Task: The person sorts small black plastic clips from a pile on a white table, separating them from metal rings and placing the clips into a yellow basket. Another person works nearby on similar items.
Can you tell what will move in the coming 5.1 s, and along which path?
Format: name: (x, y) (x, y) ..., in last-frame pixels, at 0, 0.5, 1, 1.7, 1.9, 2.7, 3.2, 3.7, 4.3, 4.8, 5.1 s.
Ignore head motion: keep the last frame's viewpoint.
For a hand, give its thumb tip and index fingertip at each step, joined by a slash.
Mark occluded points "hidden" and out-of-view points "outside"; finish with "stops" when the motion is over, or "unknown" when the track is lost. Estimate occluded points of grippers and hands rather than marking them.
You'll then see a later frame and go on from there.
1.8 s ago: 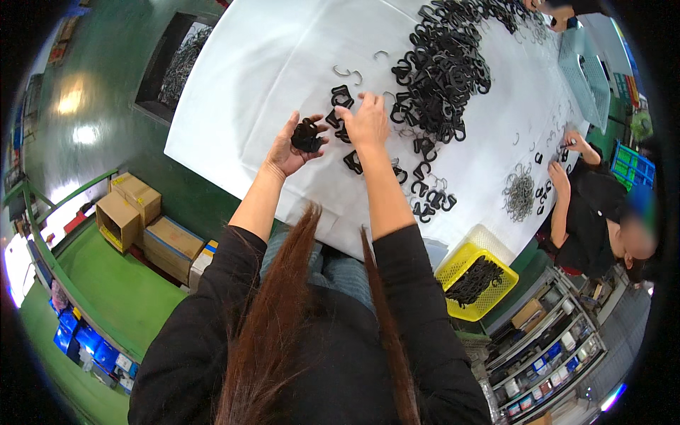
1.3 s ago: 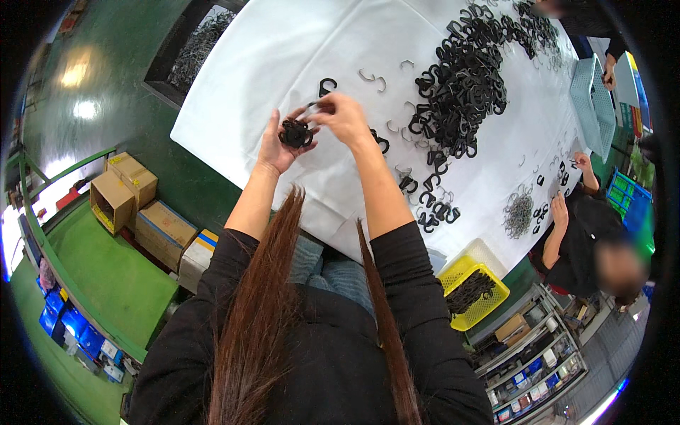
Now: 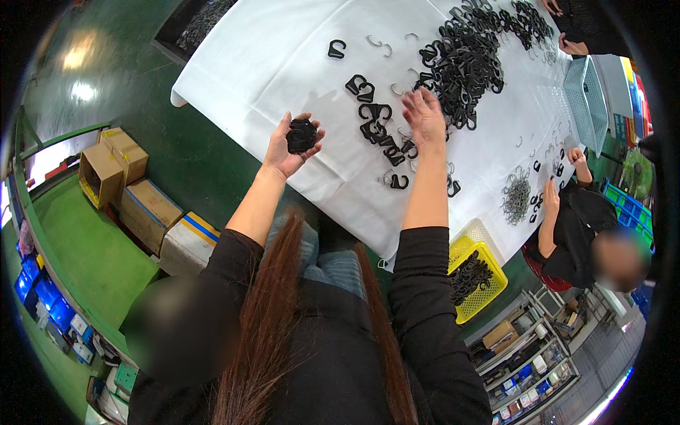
bunch of black plastic clips: (302, 136) (293, 110) (284, 87) (284, 77) (296, 81) (312, 76) (354, 116) (397, 163) hidden hidden hidden
black plastic clip: (337, 49) (337, 49) (337, 49) (337, 49) (337, 49) (337, 49) (347, 60) hidden hidden hidden hidden
small bunch of black plastic clips: hidden (370, 111) (358, 90) (345, 87) (345, 78) (344, 92) (348, 100) (418, 207) hidden hidden hidden
bunch of black plastic clips: hidden hidden hidden hidden hidden hidden hidden hidden hidden (423, 142) (419, 174)
left hand: (286, 113)/(306, 115) (282, 85)/(302, 92) (276, 63)/(295, 71) (281, 52)/(298, 66) (297, 54)/(314, 69) (325, 76)/(325, 77) (338, 74)/(335, 62) (416, 171)/(410, 166) (443, 180)/(446, 162) (431, 144)/(429, 141) (428, 155)/(429, 168)
right hand: (414, 94)/(417, 91) (366, 113)/(386, 102) (356, 95)/(372, 84) (343, 91)/(352, 82) (341, 73)/(350, 62) (342, 99)/(359, 87) (345, 105)/(356, 99) (428, 195)/(425, 190) (466, 236)/(477, 233) (451, 197)/(461, 200) (439, 184)/(451, 188)

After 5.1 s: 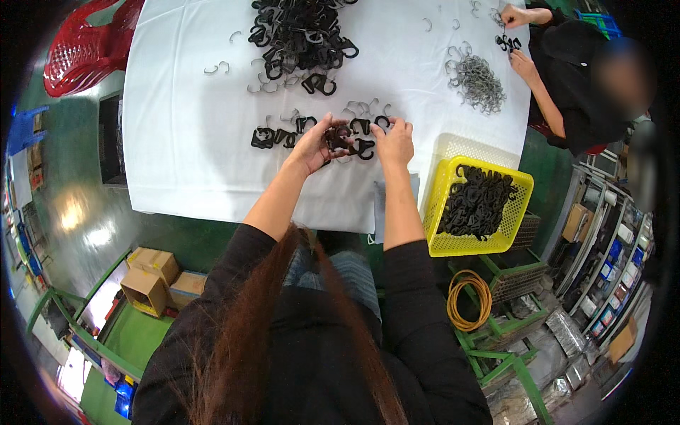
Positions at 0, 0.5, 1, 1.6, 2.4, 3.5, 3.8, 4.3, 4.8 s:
bunch of black plastic clips: (337, 138) (319, 145) (283, 141) (287, 151) (311, 162) (277, 157) (268, 155) (247, 164) (247, 145)
small bunch of black plastic clips: hidden hidden hidden hidden hidden (306, 115) (319, 121) (316, 109) (301, 119)
left hand: (329, 116)/(344, 124) (305, 119)/(327, 124) (268, 117)/(293, 115) (273, 129)/(297, 127) (301, 142)/(314, 140) (305, 154)/(306, 142) (255, 145)/(270, 140) (251, 151)/(251, 151) (257, 144)/(251, 141)
right hand: (373, 129)/(390, 124) (362, 131)/(375, 118) (324, 89)/(321, 74) (339, 137)/(347, 121) (345, 147)/(363, 139) (308, 118)/(317, 111) (312, 128)/(323, 119) (301, 117)/(310, 112) (281, 125)/(293, 125)

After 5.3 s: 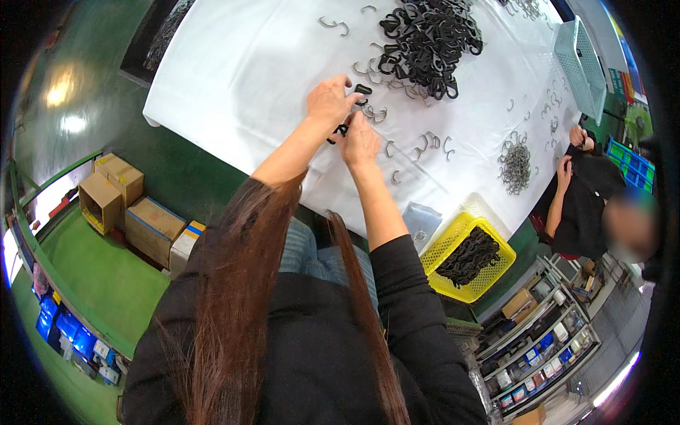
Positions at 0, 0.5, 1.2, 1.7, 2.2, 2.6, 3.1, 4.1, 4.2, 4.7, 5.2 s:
bunch of black plastic clips: (347, 111) (380, 112) hidden hidden hidden hidden hidden hidden hidden hidden hidden
small bunch of black plastic clips: (341, 130) (435, 212) hidden hidden hidden hidden hidden hidden hidden hidden hidden
black plastic clip: hidden hidden hidden hidden (296, 25) (263, 16) (242, 29) hidden hidden hidden hidden
black plastic clip: hidden hidden hidden hidden (305, 30) (305, 30) (292, 35) (402, 176) (400, 176) (400, 176) (442, 220)
cluster of open metal rings: (428, 145) (428, 145) (428, 145) (428, 145) (293, 92) (280, 68) (280, 68) (273, 82) (268, 78) (236, 64) hidden
left hand: (359, 97)/(343, 90) (393, 116)/(387, 110) (429, 153)/(444, 136) (386, 184)/(407, 173) (313, 68)/(326, 48) (276, 12)/outside (252, 28)/(252, 18) (299, 53)/(307, 29) (281, 56)/(289, 31) (286, 81)/(297, 62) (168, 35)/(162, 17)
right hand: (334, 135)/(352, 119) (439, 212)/(439, 206) (452, 276)/(455, 273) (451, 232)/(455, 226) (402, 172)/(405, 164) (351, 49)/(356, 40) (293, 34)/(305, 27) (413, 172)/(406, 176) (410, 172)/(403, 177) (409, 170)/(404, 176) (449, 219)/(444, 223)

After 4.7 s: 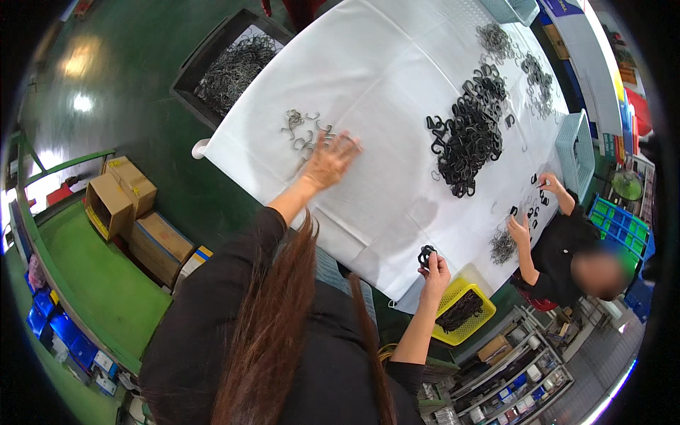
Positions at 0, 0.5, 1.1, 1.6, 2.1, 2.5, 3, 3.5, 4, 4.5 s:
black plastic clip: (426, 256) (447, 285) hidden hidden hidden hidden hidden hidden hidden hidden
pile of black plastic clips: (469, 136) (469, 136) (469, 136) (459, 166) (443, 178) (444, 182) (461, 194) stops
small bunch of black plastic clips: hidden hidden hidden hidden hidden hidden (453, 243) (455, 266) (451, 263) (459, 237)
left hand: (348, 162)/(361, 148) (238, 75)/(235, 53) (431, 106)/(425, 102) (474, 162)/(467, 152) (428, 146)/(415, 145) (443, 172)/(437, 154) (408, 166)/(419, 147) (445, 228)/(454, 217) (435, 242)/(437, 227) (455, 235)/(455, 229)
right hand: (434, 253)/(429, 256) (452, 285)/(447, 287) (462, 228)/(469, 225) (474, 168)/(469, 161) (444, 231)/(454, 223) (429, 181)/(453, 175) (455, 240)/(454, 238) (459, 266)/(457, 263) (459, 255)/(454, 253) (461, 235)/(460, 236)

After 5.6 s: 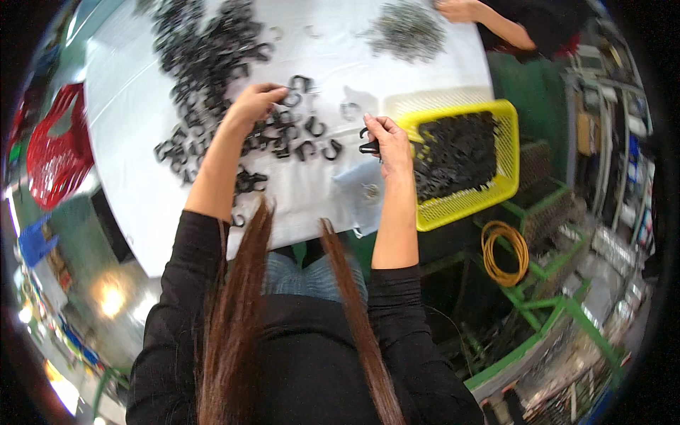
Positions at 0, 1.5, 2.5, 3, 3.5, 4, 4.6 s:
small bunch of black plastic clips: hidden hidden hidden (310, 128) (318, 137) (326, 152) (369, 146)
left hand: (287, 92)/(285, 94) (292, 97)/(296, 97) (235, 147)/(234, 153) (223, 128)/(220, 126) (212, 139)/(216, 134) (287, 158)/(281, 157) (306, 132)/(307, 134)
right hand: (365, 117)/(366, 124) (329, 153)/(339, 143) (292, 130)/(306, 123) (309, 125)/(312, 121) (303, 121)/(306, 118) (311, 161)/(318, 156) (375, 140)/(377, 137)

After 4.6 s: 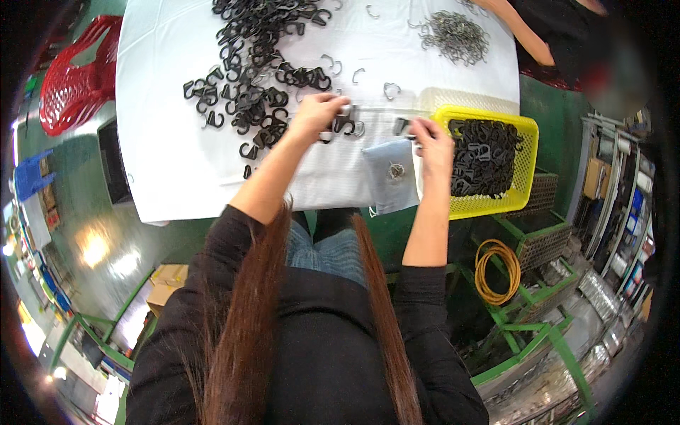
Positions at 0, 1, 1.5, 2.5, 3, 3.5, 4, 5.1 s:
small bunch of black plastic clips: (405, 127) (357, 117) hidden hidden hidden hidden hidden hidden
small bunch of black plastic clips: hidden hidden (277, 132) (301, 142) (301, 145) (298, 149) (288, 118) hidden
left hand: (348, 99)/(347, 102) (305, 119)/(308, 117) (259, 142)/(250, 139) (267, 140)/(262, 136) (270, 150)/(264, 146) (275, 138)/(261, 131) (273, 145)/(262, 139) (342, 131)/(328, 109)
right hand: (413, 122)/(413, 121) (358, 113)/(361, 116) (280, 139)/(291, 105) (301, 149)/(316, 130) (307, 159)/(305, 137) (304, 157)/(305, 139) (290, 129)/(294, 107) (469, 130)/(482, 124)

